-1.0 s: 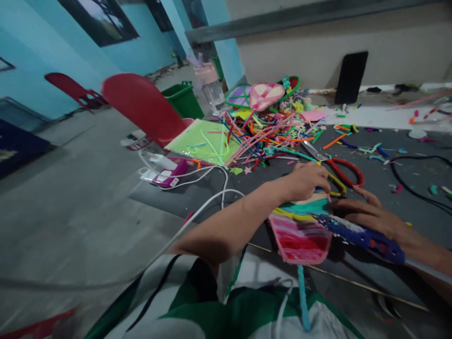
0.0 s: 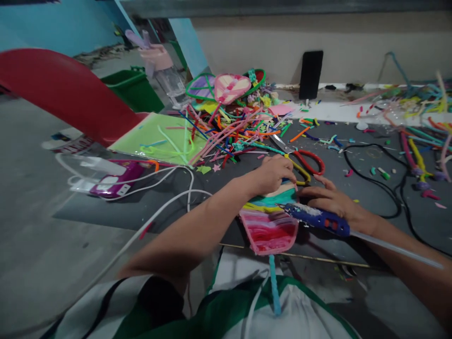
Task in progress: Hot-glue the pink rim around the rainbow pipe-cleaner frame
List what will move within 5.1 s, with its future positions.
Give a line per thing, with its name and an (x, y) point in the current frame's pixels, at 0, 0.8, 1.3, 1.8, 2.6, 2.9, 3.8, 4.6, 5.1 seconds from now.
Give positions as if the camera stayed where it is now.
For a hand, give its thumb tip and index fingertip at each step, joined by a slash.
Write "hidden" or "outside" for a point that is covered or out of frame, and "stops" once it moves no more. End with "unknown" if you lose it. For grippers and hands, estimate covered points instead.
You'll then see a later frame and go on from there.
rainbow pipe-cleaner fan: (270, 215) (269, 211) (265, 212) (265, 212) (270, 224) (270, 229) (273, 230) (272, 232) (275, 234)
blue hot glue gun: (319, 218) (344, 177) (408, 203) outside (380, 271) (368, 259) (357, 246) (351, 249) (356, 253)
left hand: (284, 177)/(294, 184) (278, 173)/(295, 178) (268, 142)/(283, 131) (226, 293)/(226, 279) (280, 335)/(281, 314) outside/(280, 322) (275, 338)/(280, 323) outside/(281, 325) outside/(271, 314)
right hand: (313, 218)/(304, 213) (325, 194)/(323, 189) (368, 205)/(366, 198) (360, 321)/(361, 309) (340, 269)/(338, 252) (333, 262)/(330, 244) (324, 249)/(325, 239) (320, 251)/(323, 248) (321, 254)/(327, 249)

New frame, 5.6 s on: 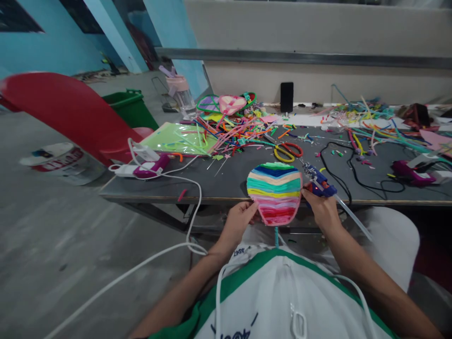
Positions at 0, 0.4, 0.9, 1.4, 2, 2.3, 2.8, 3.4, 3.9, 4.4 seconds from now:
blue hot glue gun: (319, 182) (318, 182) (316, 182) (323, 178) (319, 167) (318, 167) (318, 188) (318, 200) (314, 201) (323, 197)
right hand: (303, 189)/(306, 187) (303, 190)/(305, 187) (303, 190)/(304, 188) (307, 184)/(309, 184) (303, 174)/(307, 174) (303, 174)/(306, 174) (302, 196)/(304, 194) (302, 205)/(303, 201) (299, 207)/(299, 202) (307, 201)/(301, 198)

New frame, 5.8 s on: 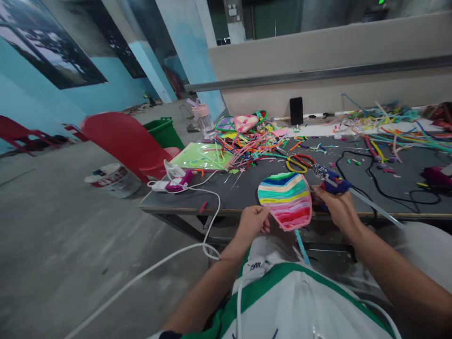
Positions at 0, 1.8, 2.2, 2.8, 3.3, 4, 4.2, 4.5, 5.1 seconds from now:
blue hot glue gun: hidden (326, 171) (328, 170) (331, 156) (313, 159) (310, 154) (309, 153) (308, 158) (306, 157)
pink pipe cleaner: hidden hidden (239, 137) (262, 151) (259, 157) (254, 166) stops
left hand: (272, 207)/(269, 221) (243, 150)/(243, 151) (234, 136)/(234, 139) (249, 144)/(250, 147) (251, 159)/(254, 160) (281, 157)/(286, 149) (290, 164)/(293, 165) (284, 167)/(286, 170) (281, 167)/(283, 168)

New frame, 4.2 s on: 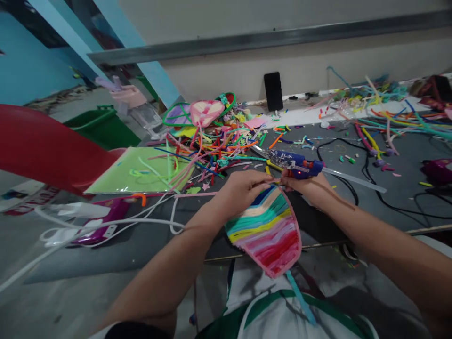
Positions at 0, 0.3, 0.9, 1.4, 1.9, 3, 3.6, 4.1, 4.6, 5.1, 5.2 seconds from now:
rainbow pipe-cleaner fan: (266, 229) (265, 229) (262, 228) (259, 237) (271, 242) (285, 234) (284, 235) (283, 234) (283, 235) (286, 237) (286, 238)
blue hot glue gun: (297, 165) (294, 167) (293, 169) (303, 177) (319, 185) (333, 182) (336, 181) (335, 180) (332, 181) stops
pink pipe cleaner: (219, 193) (222, 187) (221, 189) (208, 202) (218, 206) (239, 195) (237, 195) (236, 193) (243, 191) (250, 190) (251, 190)
left hand: (270, 185)/(275, 183) (263, 185)/(266, 187) (258, 186)/(262, 184) (253, 198)/(259, 194) (270, 199)/(274, 194) (273, 197)/(296, 190) (273, 197)/(294, 191) (273, 197)/(293, 191) (287, 196)/(291, 190) stops
right hand: (279, 179)/(283, 177) (282, 180)/(285, 177) (281, 182)/(282, 179) (283, 200)/(286, 190) (296, 207)/(299, 198) (310, 199)/(313, 193) (313, 193)/(312, 190) (311, 193)/(312, 191) (308, 193)/(311, 192) stops

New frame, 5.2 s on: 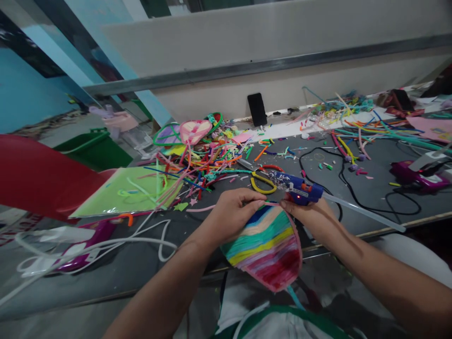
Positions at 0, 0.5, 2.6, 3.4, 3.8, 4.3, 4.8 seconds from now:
pink pipe cleaner: (230, 202) (228, 199) (232, 201) (230, 213) (229, 213) (233, 213) (234, 213)
left hand: (263, 203)/(268, 201) (268, 198)/(272, 199) (271, 205)/(275, 207) (259, 205)/(264, 206) (262, 208)/(267, 210) (265, 206)/(263, 205) (267, 208)/(266, 211)

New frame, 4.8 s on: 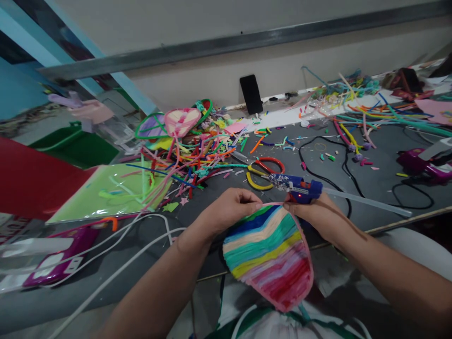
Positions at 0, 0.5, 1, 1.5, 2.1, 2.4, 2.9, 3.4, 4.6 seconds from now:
rainbow pipe-cleaner fan: (269, 253) (268, 254) (271, 252) (270, 248) (267, 247) (267, 244) (266, 246) (267, 247) (253, 230)
blue hot glue gun: (299, 188) (298, 187) (314, 175) (329, 188) (325, 197) (325, 203) (326, 201) (324, 192) (302, 145)
pink pipe cleaner: (227, 216) (226, 216) (232, 210) (227, 207) (225, 211) (226, 212) (227, 213) (226, 214) (205, 206)
left hand: (265, 209)/(264, 211) (266, 209)/(265, 211) (272, 207)/(270, 209) (271, 203)/(270, 204) (266, 205)/(272, 195) (266, 204)/(276, 196) (263, 203)/(275, 197) (263, 203)/(277, 195) (240, 198)/(240, 201)
right hand: (283, 205)/(288, 203) (283, 206)/(287, 202) (294, 189)/(299, 184) (313, 203)/(317, 201) (312, 212)/(320, 216) (312, 215)/(316, 215) (312, 214)/(319, 217) (305, 206)/(310, 206) (283, 155)/(279, 151)

